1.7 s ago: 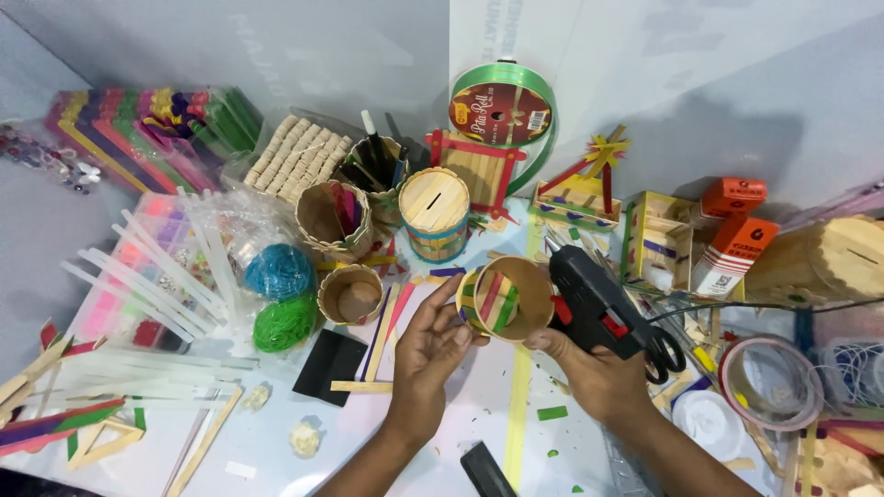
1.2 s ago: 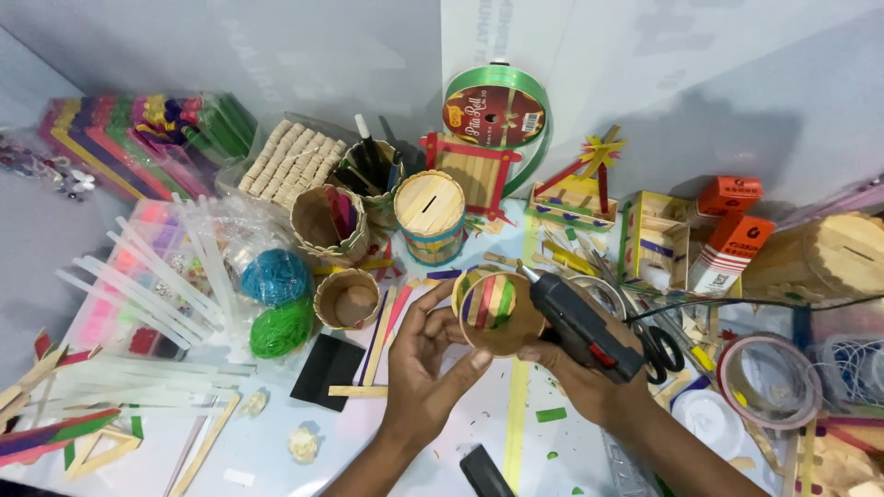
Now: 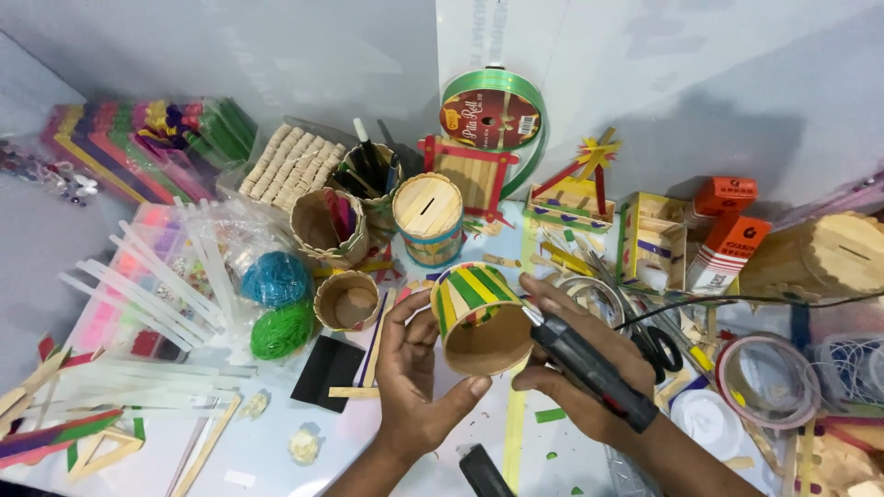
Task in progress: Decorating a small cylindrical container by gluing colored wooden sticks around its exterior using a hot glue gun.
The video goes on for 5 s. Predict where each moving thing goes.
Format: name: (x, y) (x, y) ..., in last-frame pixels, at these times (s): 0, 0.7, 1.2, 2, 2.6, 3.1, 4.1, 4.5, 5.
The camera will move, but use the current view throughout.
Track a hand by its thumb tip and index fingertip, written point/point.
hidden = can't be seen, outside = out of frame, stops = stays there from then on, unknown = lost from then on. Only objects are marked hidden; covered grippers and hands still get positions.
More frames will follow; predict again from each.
paper cup with green and yellow sticks: (481, 319) (471, 328) (467, 316) (472, 309) (465, 303) (493, 299) (508, 282) stops
black hot glue gun: (588, 367) (654, 362) (612, 379) (525, 338) (514, 327) (522, 308) (526, 286) stops
left hand: (482, 375)/(432, 294) (462, 385)/(429, 292) (464, 373)/(425, 288) (483, 364)/(426, 294) (478, 357)/(419, 293) (503, 348)/(455, 287) (523, 327)/(474, 276) stops
right hand: (521, 375)/(545, 298) (671, 352)/(591, 337) (606, 420)/(579, 383) (516, 375)/(517, 389) (517, 364)/(523, 384) (527, 340)/(536, 362) (524, 309)/(535, 333) (517, 310)/(551, 336) (518, 309)/(550, 335)

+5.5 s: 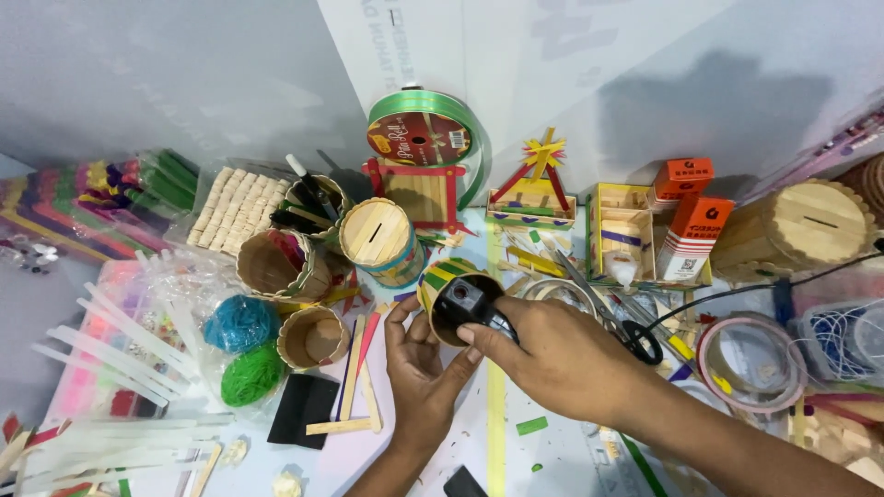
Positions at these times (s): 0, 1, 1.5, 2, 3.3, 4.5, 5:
black hot glue gun: (472, 304) (474, 303) (508, 295) (561, 328) (540, 339) (549, 314) (557, 307)
left hand: (477, 347)/(425, 299) (477, 347)/(425, 298) (475, 347)/(420, 300) (474, 361)/(411, 307) (458, 365)/(419, 299) (465, 347)/(426, 305) (458, 343)/(426, 302)
right hand: (468, 331)/(500, 345) (471, 329)/(499, 338) (506, 319)/(520, 344) (586, 366)/(592, 387) (560, 373)/(543, 367) (565, 345)/(578, 381) (575, 336)/(583, 380)

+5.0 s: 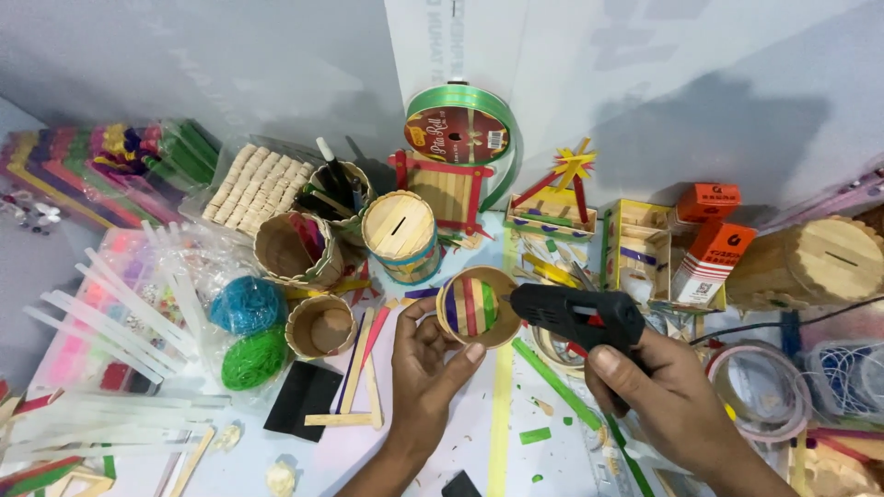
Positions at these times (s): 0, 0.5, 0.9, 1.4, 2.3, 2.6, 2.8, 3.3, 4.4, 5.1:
black hot glue gun: (580, 318) (576, 320) (564, 328) (542, 320) (497, 317) (504, 314) (503, 318) (499, 311) (501, 330) (513, 305)
left hand: (477, 345)/(445, 300) (488, 350)/(449, 304) (496, 354)/(449, 308) (498, 353)/(454, 305) (486, 346)/(451, 302) stops
right hand: (598, 348)/(600, 393) (593, 353)/(596, 387) (577, 355)/(589, 385) (543, 346)/(567, 375) (502, 340)/(537, 327) (517, 340)/(544, 334) (514, 343)/(542, 328) (504, 339)/(537, 329) (513, 358)/(528, 326) (512, 332)/(547, 325)

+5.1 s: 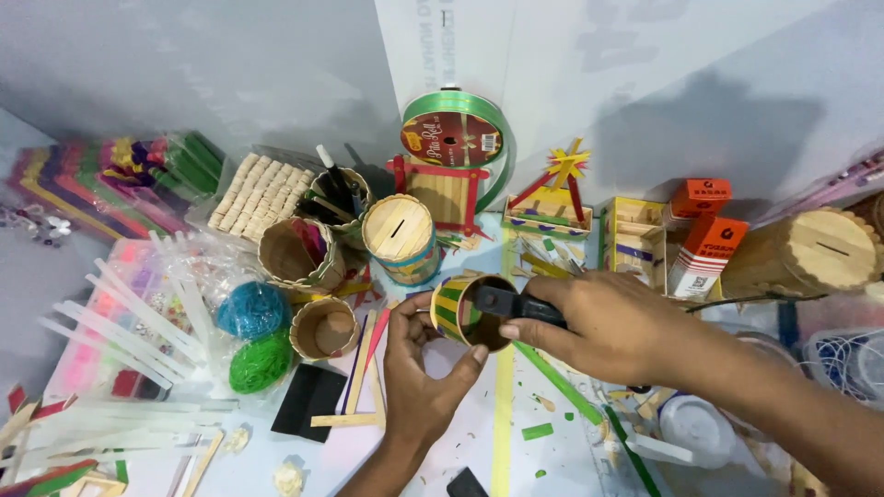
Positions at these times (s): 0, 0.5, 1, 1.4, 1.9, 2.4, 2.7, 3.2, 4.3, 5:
black hot glue gun: (508, 304) (490, 315) (491, 309) (492, 303) (510, 299) (488, 309) (492, 317) (496, 332) stops
right hand: (508, 330)/(543, 323) (494, 337)/(530, 326) (491, 334)/(531, 335) (493, 329)/(536, 339) (507, 323)/(550, 335) (492, 333)/(532, 319) (502, 342)/(540, 316) (517, 359)/(543, 322) (514, 363)/(538, 318) (521, 365)/(544, 324)

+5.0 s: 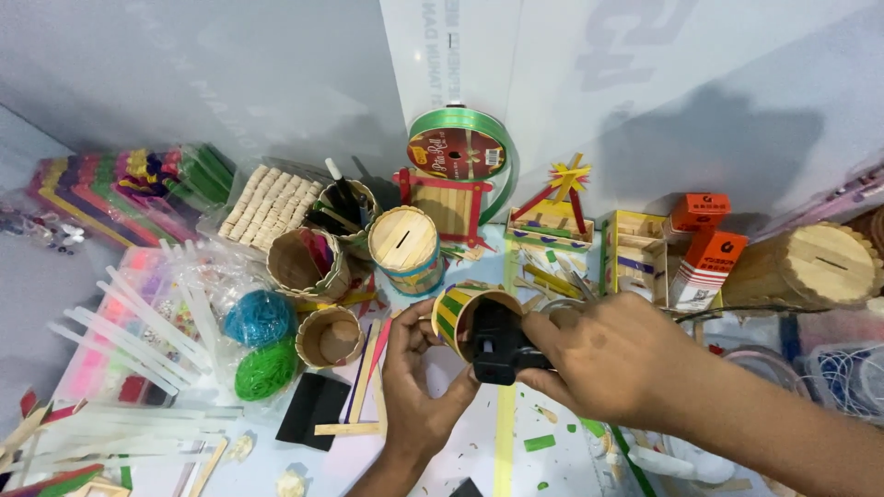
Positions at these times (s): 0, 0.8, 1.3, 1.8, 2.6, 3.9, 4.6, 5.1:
black hot glue gun: (499, 345) (497, 349) (496, 349) (497, 348) (502, 350) (514, 363) (511, 363) (519, 358)
left hand: (481, 363)/(436, 305) (486, 371)/(444, 307) (485, 370)/(443, 307) (487, 374)/(445, 309) (483, 368)/(441, 306) (499, 383)/(450, 309) (497, 384)/(447, 310) (495, 375)/(446, 308)
right hand: (524, 376)/(546, 336) (516, 374)/(543, 339) (517, 376)/(538, 334) (514, 374)/(542, 338) (525, 381)/(548, 341) (534, 394)/(557, 355) (530, 396)/(558, 359) (540, 389)/(556, 344)

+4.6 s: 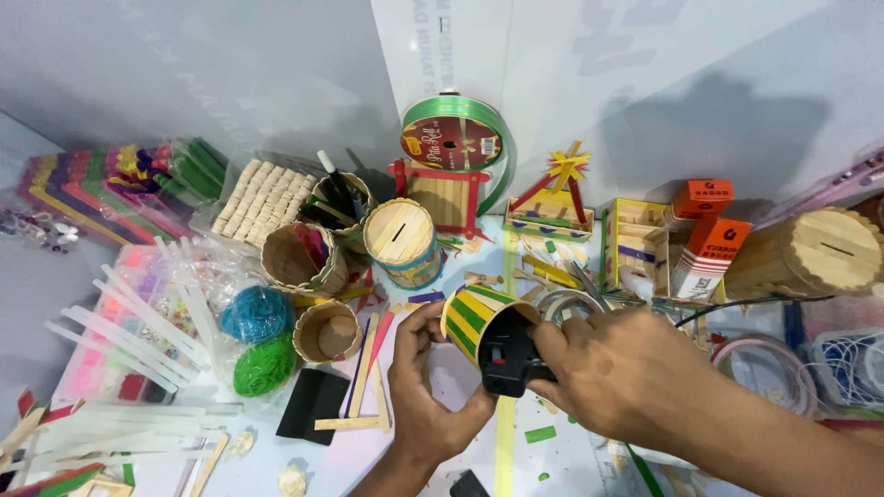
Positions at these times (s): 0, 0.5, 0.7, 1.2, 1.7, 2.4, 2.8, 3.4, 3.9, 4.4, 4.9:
paper cup with green and yellow sticks: (489, 327) (488, 325) (483, 320) (482, 316) (487, 318) (483, 316) stops
black hot glue gun: (510, 356) (518, 351) (537, 342) (585, 300) (605, 290) (602, 273) (607, 265) (602, 263) (585, 269) (560, 281) (532, 368)
translucent white glue stick: hidden hidden hidden hidden hidden hidden hidden hidden hidden (123, 289) (157, 333)
left hand: (496, 378)/(444, 304) (493, 369)/(443, 302) (485, 363)/(438, 300) (477, 356)/(435, 298) (469, 346)/(442, 293) (459, 338)/(458, 318) (293, 354)/(315, 330) (203, 278)/(188, 282) (210, 312)/(198, 322) (138, 286)/(133, 301) (196, 329)/(213, 306)
right hand: (530, 390)/(558, 352) (540, 382)/(555, 336) (544, 375)/(561, 341) (612, 327)/(616, 375) (642, 304)/(574, 319) (616, 294)/(574, 284) (625, 283)/(582, 266) (615, 286)/(578, 261) (601, 296)/(570, 307) (583, 301)/(574, 330) (539, 397)/(536, 344)

